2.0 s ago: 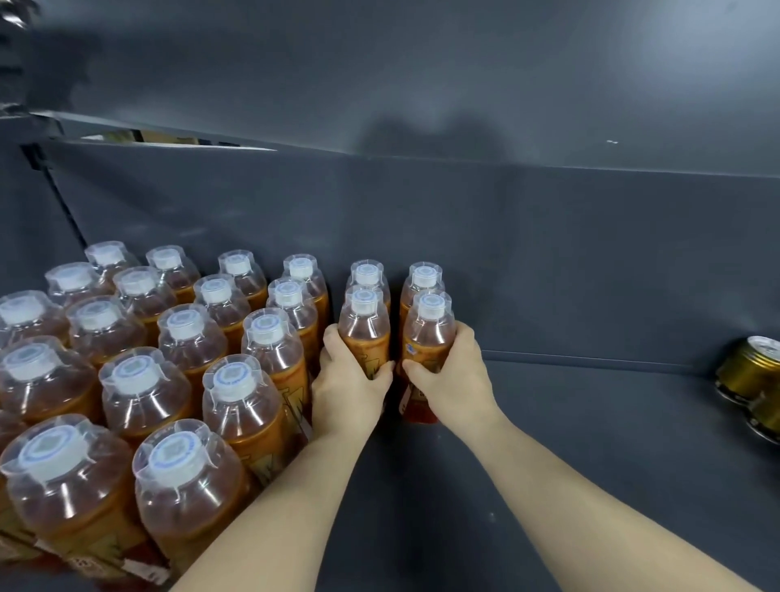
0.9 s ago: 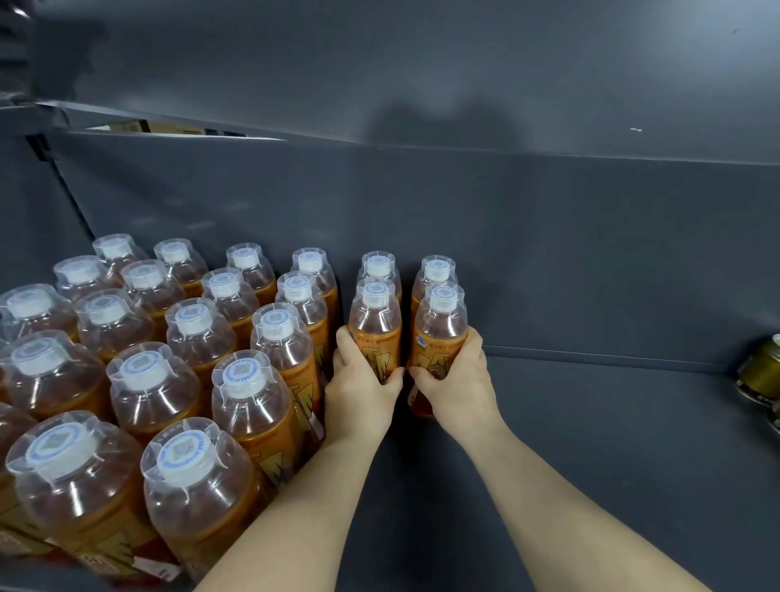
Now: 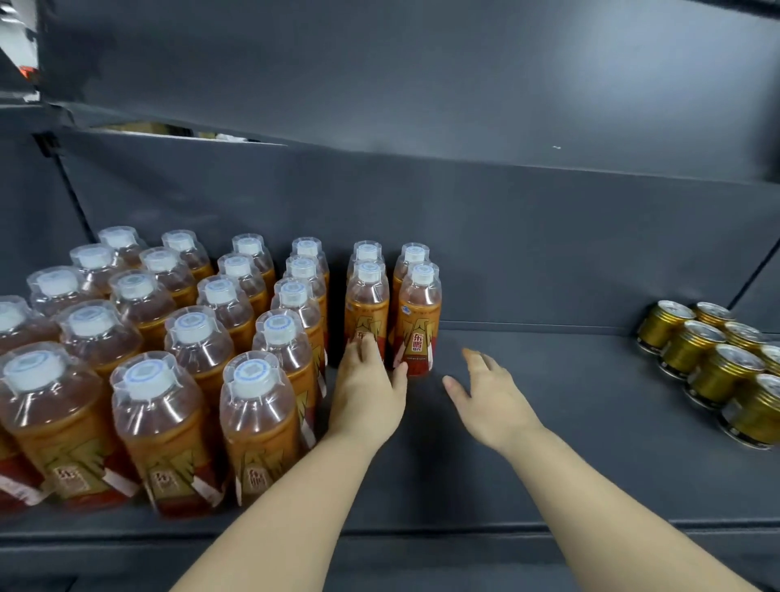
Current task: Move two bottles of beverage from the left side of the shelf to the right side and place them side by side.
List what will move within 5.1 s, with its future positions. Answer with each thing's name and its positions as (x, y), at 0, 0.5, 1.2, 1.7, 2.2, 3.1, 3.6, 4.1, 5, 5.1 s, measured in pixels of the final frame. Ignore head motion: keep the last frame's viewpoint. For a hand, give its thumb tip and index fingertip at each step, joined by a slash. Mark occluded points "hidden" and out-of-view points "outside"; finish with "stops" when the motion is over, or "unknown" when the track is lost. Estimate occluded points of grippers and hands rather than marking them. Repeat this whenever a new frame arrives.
left hand: (400, 356)/(362, 326) (447, 440)/(401, 388) outside unknown
right hand: (447, 374)/(465, 345) (500, 444)/(502, 396) outside/(252, 520) outside unknown

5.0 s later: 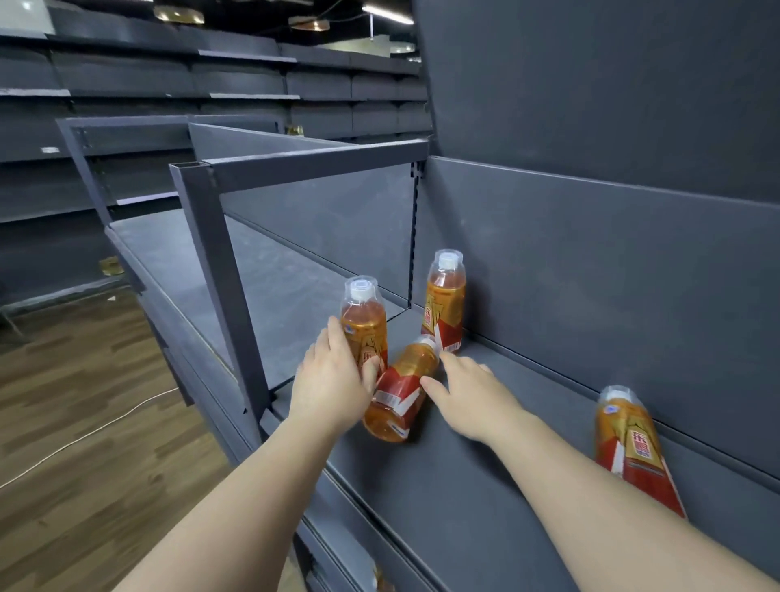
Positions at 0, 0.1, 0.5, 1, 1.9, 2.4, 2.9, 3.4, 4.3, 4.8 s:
orange drink bottle with clear cap: (364, 330) (364, 333) (366, 334) (366, 334) (397, 343) stops
orange drink bottle with clear cap: (401, 391) (401, 391) (406, 395) (414, 384) (461, 357) (464, 357) stops
left hand: (374, 354)/(331, 315) (373, 345)/(320, 303) (390, 344)/(354, 317) (384, 340)/(352, 316) (414, 352)/(388, 321) (416, 356)/(389, 321) (414, 357)/(390, 321) (412, 360)/(389, 322) (417, 353)/(387, 325) (417, 353)/(389, 329)
right hand: (424, 374)/(440, 349) (411, 362)/(433, 346) (400, 352)/(439, 347) (404, 347)/(443, 346) (441, 356)/(485, 318) (438, 366)/(489, 329) (435, 360)/(493, 334) (431, 353)/(487, 338) (441, 355)/(488, 338) (440, 354)/(484, 340)

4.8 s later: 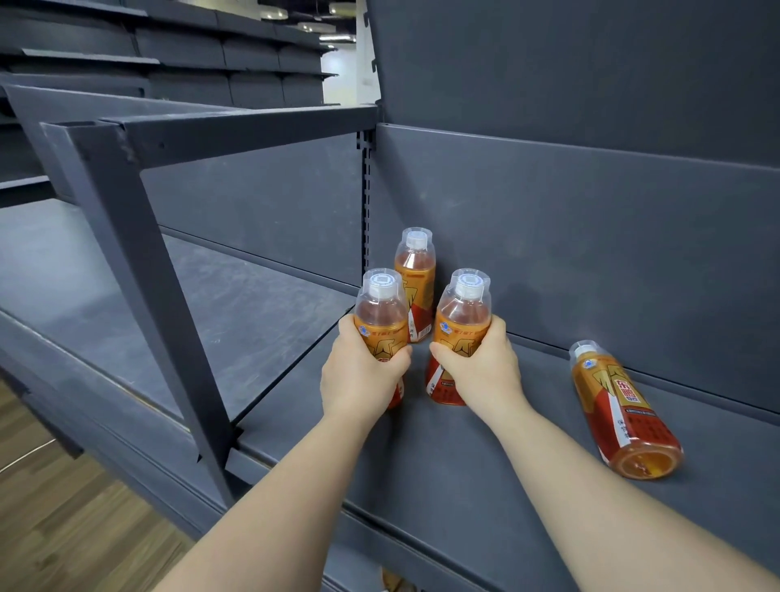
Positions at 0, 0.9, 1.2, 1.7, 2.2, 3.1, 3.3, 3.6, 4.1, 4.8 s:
orange drink bottle with clear cap: (381, 337) (670, 516) outside hidden hidden hidden hidden hidden hidden hidden
orange drink bottle with clear cap: (459, 337) outside outside hidden hidden hidden hidden hidden hidden hidden
left hand: (409, 345)/(370, 324) (732, 545)/(650, 482) outside unknown
right hand: (432, 341)/(471, 319) outside outside unknown

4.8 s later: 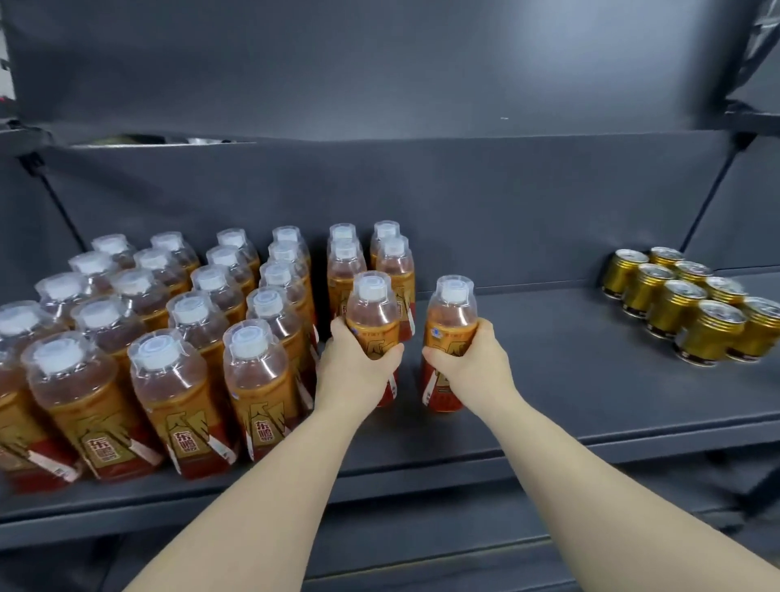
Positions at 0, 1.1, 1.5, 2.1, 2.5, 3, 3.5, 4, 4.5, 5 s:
orange drink bottle with clear cap: (373, 336) (348, 314) (348, 314) (347, 314) (349, 316) (349, 316) (349, 316) (349, 316) hidden hidden
orange drink bottle with clear cap: (448, 343) (406, 309) (405, 309) (406, 309) (406, 311) (406, 311) (406, 311) hidden hidden hidden
left hand: (400, 340)/(355, 320) (372, 329)/(325, 304) (373, 331)/(325, 304) (375, 335)/(323, 306) (388, 346)/(329, 317) (386, 402)/(343, 366) (226, 587)/(182, 522) unknown
right hand: (426, 344)/(457, 320) (383, 323)/(414, 296) (383, 324)/(412, 296) (381, 331)/(414, 298) (414, 348)/(447, 320) (398, 392)/(406, 360) (261, 545)/(291, 466) outside unknown

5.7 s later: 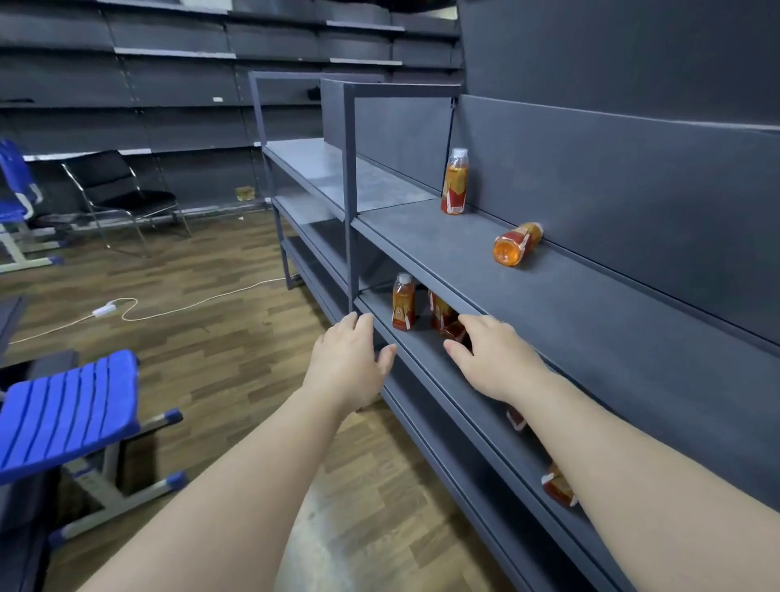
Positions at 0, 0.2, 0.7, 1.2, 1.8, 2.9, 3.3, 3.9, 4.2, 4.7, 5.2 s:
orange drink bottle with clear cap: (455, 182) (455, 182) (455, 182) (455, 182) (455, 182) (455, 179) (458, 181) (459, 189) (459, 192) (460, 193) (467, 194)
orange drink bottle with clear cap: (517, 243) (517, 243) (517, 243) (517, 243) (517, 247) (489, 199) (492, 202) (493, 202) (492, 202) (494, 204) (499, 203)
left hand: (392, 340)/(371, 320) (390, 317)/(372, 299) (404, 243)/(390, 234) (438, 225)/(426, 220) (461, 213)/(456, 208) (449, 197)/(442, 193) (464, 191)/(450, 182) (464, 192)/(450, 184) (468, 196)/(451, 186) (468, 196)/(452, 187) (474, 195)/(459, 186)
right hand: (450, 337)/(461, 316) (445, 309)/(456, 297) (443, 242)/(453, 232) (466, 226)/(479, 221) (502, 223)/(531, 223) (476, 192)/(508, 181) (476, 197)/(506, 192) (477, 197)/(507, 192) (476, 198)/(508, 192) (478, 202)/(506, 198) (482, 198)/(511, 198)

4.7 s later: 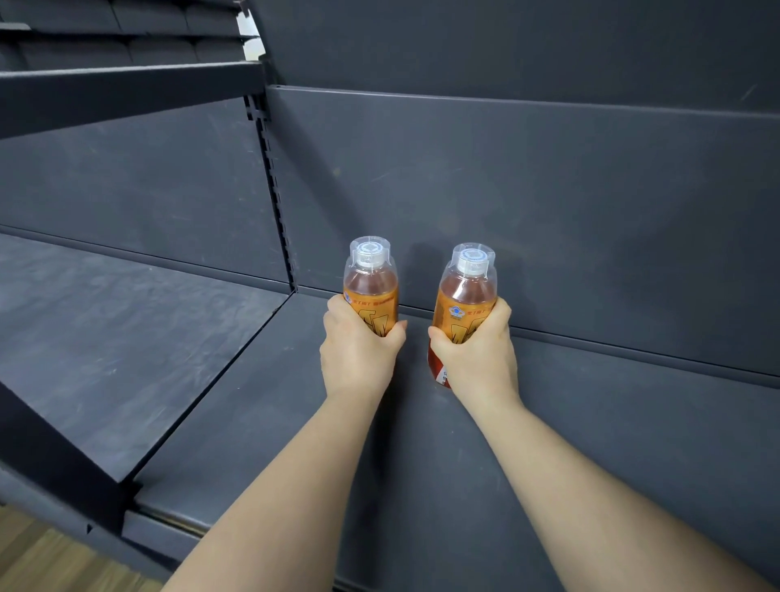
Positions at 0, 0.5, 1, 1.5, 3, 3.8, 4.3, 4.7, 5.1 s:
orange drink bottle with clear cap: (370, 306) (402, 315) (619, 391) outside hidden hidden hidden hidden hidden
orange drink bottle with clear cap: (463, 315) (492, 323) outside hidden hidden hidden hidden hidden hidden
left hand: (404, 317)/(357, 308) (436, 323)/(388, 311) (683, 418)/(605, 377) outside unknown
right hand: (434, 324)/(481, 298) (461, 327)/(512, 306) (727, 441)/outside unknown

